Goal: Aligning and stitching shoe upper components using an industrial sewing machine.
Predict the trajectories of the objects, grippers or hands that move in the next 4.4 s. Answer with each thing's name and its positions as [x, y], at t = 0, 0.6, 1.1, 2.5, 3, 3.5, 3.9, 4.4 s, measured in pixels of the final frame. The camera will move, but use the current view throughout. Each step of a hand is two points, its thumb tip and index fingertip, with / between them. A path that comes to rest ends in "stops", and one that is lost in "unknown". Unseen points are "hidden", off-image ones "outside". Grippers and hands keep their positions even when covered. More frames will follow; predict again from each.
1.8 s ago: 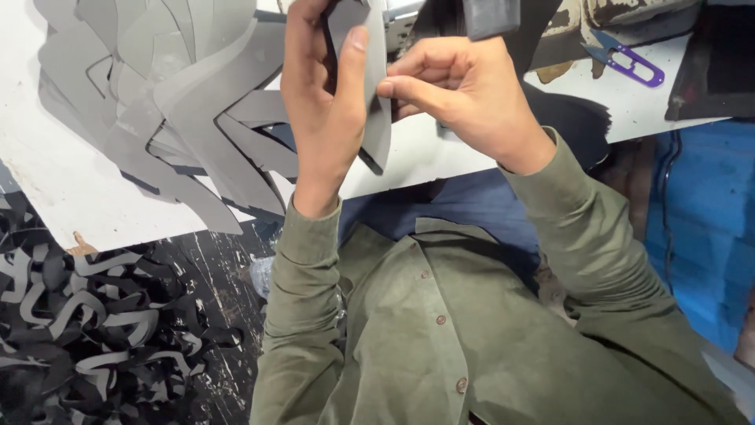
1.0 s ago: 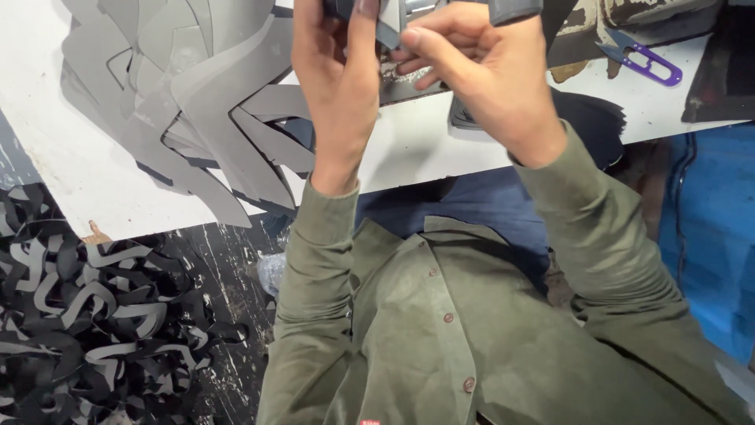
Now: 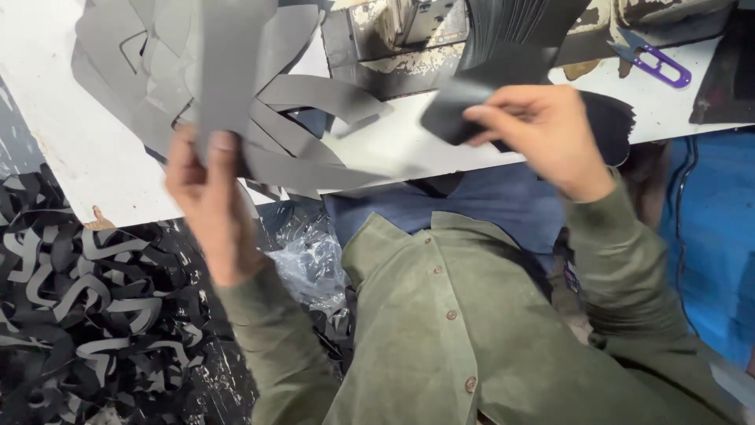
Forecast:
grey curved shoe upper piece: [226, 112] [394, 169] [383, 150] [425, 45] [412, 54] [402, 62] [398, 21] hidden
black curved shoe upper piece: [472, 100] [367, 158] [356, 66] [436, 73] [418, 118] [366, 34] [404, 61] hidden
left hand: [227, 134]/[235, 128] [366, 89]/[390, 56] [388, 54]/[389, 27] [405, 57]/[380, 24] [394, 20]/outside [384, 32]/outside [390, 28]/outside outside/[377, 11]
right hand: [479, 111]/[473, 114] [420, 201]/[413, 198] [385, 188]/[386, 187] [474, 29]/[479, 10] [427, 74]/[427, 66] [424, 59]/[418, 62] [429, 30]/[419, 34] [501, 43]/[497, 31]

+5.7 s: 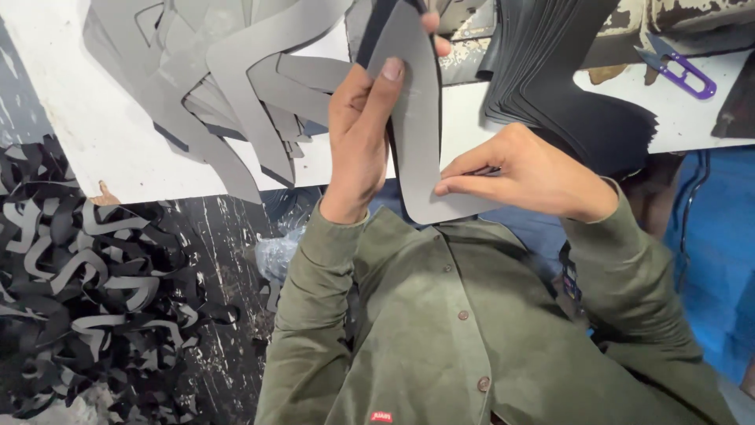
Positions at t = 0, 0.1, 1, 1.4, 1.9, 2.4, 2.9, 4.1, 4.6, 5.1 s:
grey curved shoe upper piece: [419, 153] [424, 152] [395, 116] [411, 112] [426, 59] [454, 26] [418, 47] hidden hidden hidden
black curved shoe upper piece: [380, 26] [403, 28] [386, 6] [397, 11] [415, 89] outside [424, 117] hidden hidden hidden
grey curved shoe upper piece: [230, 61] [230, 61] [230, 61] [230, 61] [230, 61] [230, 61] [230, 61] [230, 61] [268, 95] [417, 159]
black curved shoe upper piece: [549, 97] [549, 97] [549, 97] [549, 97] [549, 97] [549, 97] [549, 97] [565, 84] [494, 83] [368, 43]
left hand: [394, 66]/[422, 40] [415, 60]/[435, 29] outside [430, 6]/outside [442, 80]/[419, 40] outside [416, 11]/outside outside [247, 119]/[246, 109] [381, 75]/[414, 66]
right hand: [450, 189]/[441, 187] [451, 188]/[440, 186] [412, 149]/[407, 147] [442, 124]/[432, 119] [472, 46]/[480, 38] [505, 16]/[513, 7] [446, 60]/[437, 62] [579, 81]/[590, 85] [499, 98]/[489, 93] [453, 185]/[439, 182]

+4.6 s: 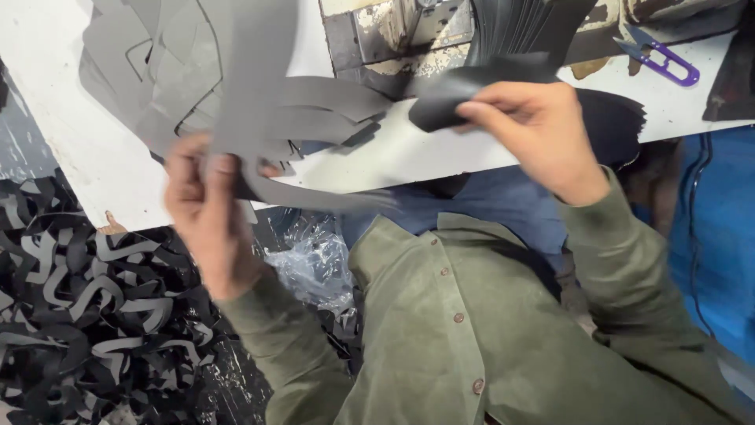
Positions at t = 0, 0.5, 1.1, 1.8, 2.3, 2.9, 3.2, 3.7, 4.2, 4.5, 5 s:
grey curved shoe upper piece: [245, 124] [395, 175] [391, 140] [385, 123] [410, 73] [415, 80] [425, 50] [417, 81] [399, 60] [396, 28] hidden
black curved shoe upper piece: [466, 94] [338, 67] [385, 45] [389, 184] [433, 145] [386, 119] [435, 85] [409, 154] [394, 121] [405, 74] hidden
left hand: [226, 149]/[225, 139] [350, 99]/[383, 85] [393, 68]/[399, 30] [393, 25]/outside [408, 77]/[389, 38] [418, 104]/[394, 65] [407, 65]/[388, 34] [389, 26]/outside [387, 61]/[378, 12] [392, 34]/outside outside/[374, 6]
right hand: [472, 109]/[463, 104] [435, 196]/[421, 194] [394, 189]/[397, 187] [409, 149]/[403, 144] [443, 95]/[438, 91] [460, 77]/[464, 63] [477, 35]/[481, 27] [430, 68]/[426, 62] [420, 86]/[410, 91] [427, 47]/[418, 50] [529, 50]/[526, 35]

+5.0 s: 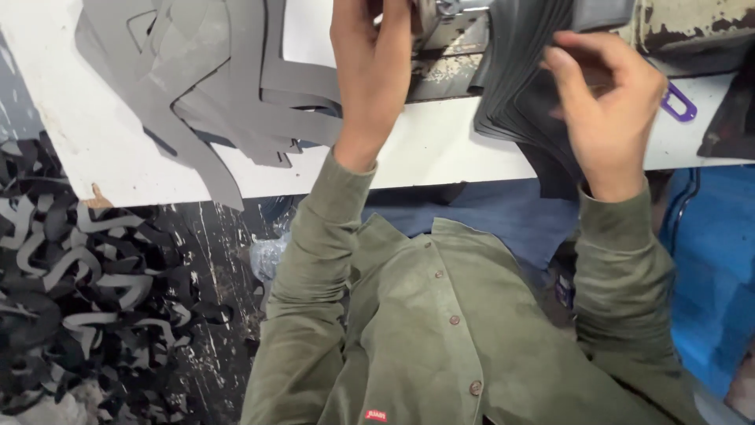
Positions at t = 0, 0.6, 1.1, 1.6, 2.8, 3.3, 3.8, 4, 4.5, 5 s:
grey curved shoe upper piece: [245, 109] [243, 96] [394, 168] [422, 126] [422, 78] [451, 43] [428, 83] [420, 74] [429, 30] hidden
black curved shoe upper piece: [540, 106] [557, 86] [339, 51] [413, 49] [451, 137] [401, 66] [416, 160] [410, 152] [430, 73] hidden
left hand: outside/[405, 2] [241, 105]/[251, 105] [360, 100]/[392, 82] [424, 70]/[418, 25] [438, 88]/[416, 49] [434, 47]/[414, 15] [416, 36]/[406, 5] [414, 51]/[404, 20] [423, 36]/[411, 9] outside
right hand: [553, 61]/[551, 46] [575, 84]/[594, 92] [429, 195]/[422, 192] [404, 187]/[401, 182] [457, 90]/[460, 81] [504, 39]/[523, 26] [445, 79]/[438, 77] [440, 90]/[431, 88] [457, 42]/[444, 46] [492, 52]/[485, 42]

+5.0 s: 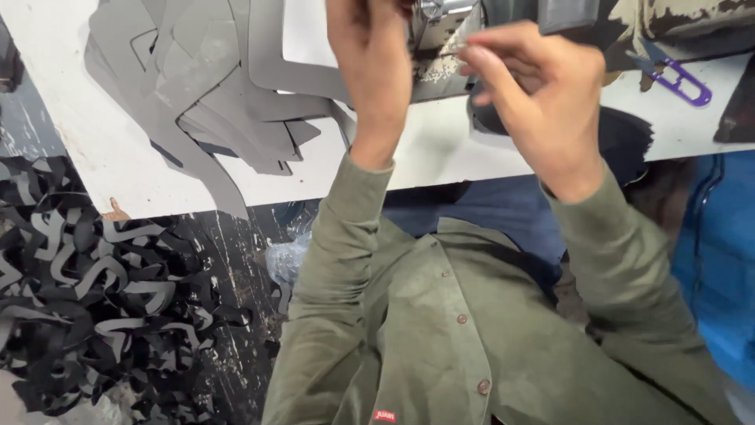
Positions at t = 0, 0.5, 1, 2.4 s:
grey curved shoe upper piece: [267, 71] [267, 71] [252, 70] [399, 175]
black curved shoe upper piece: [490, 109] [518, 84] [493, 108] [362, 74]
left hand: outside outside/[379, 17] [262, 70]/[233, 56] [378, 80]/[415, 71]
right hand: [475, 50]/[468, 40] [515, 105]/[532, 106] [509, 121]/[512, 116] [430, 216]/[431, 211]

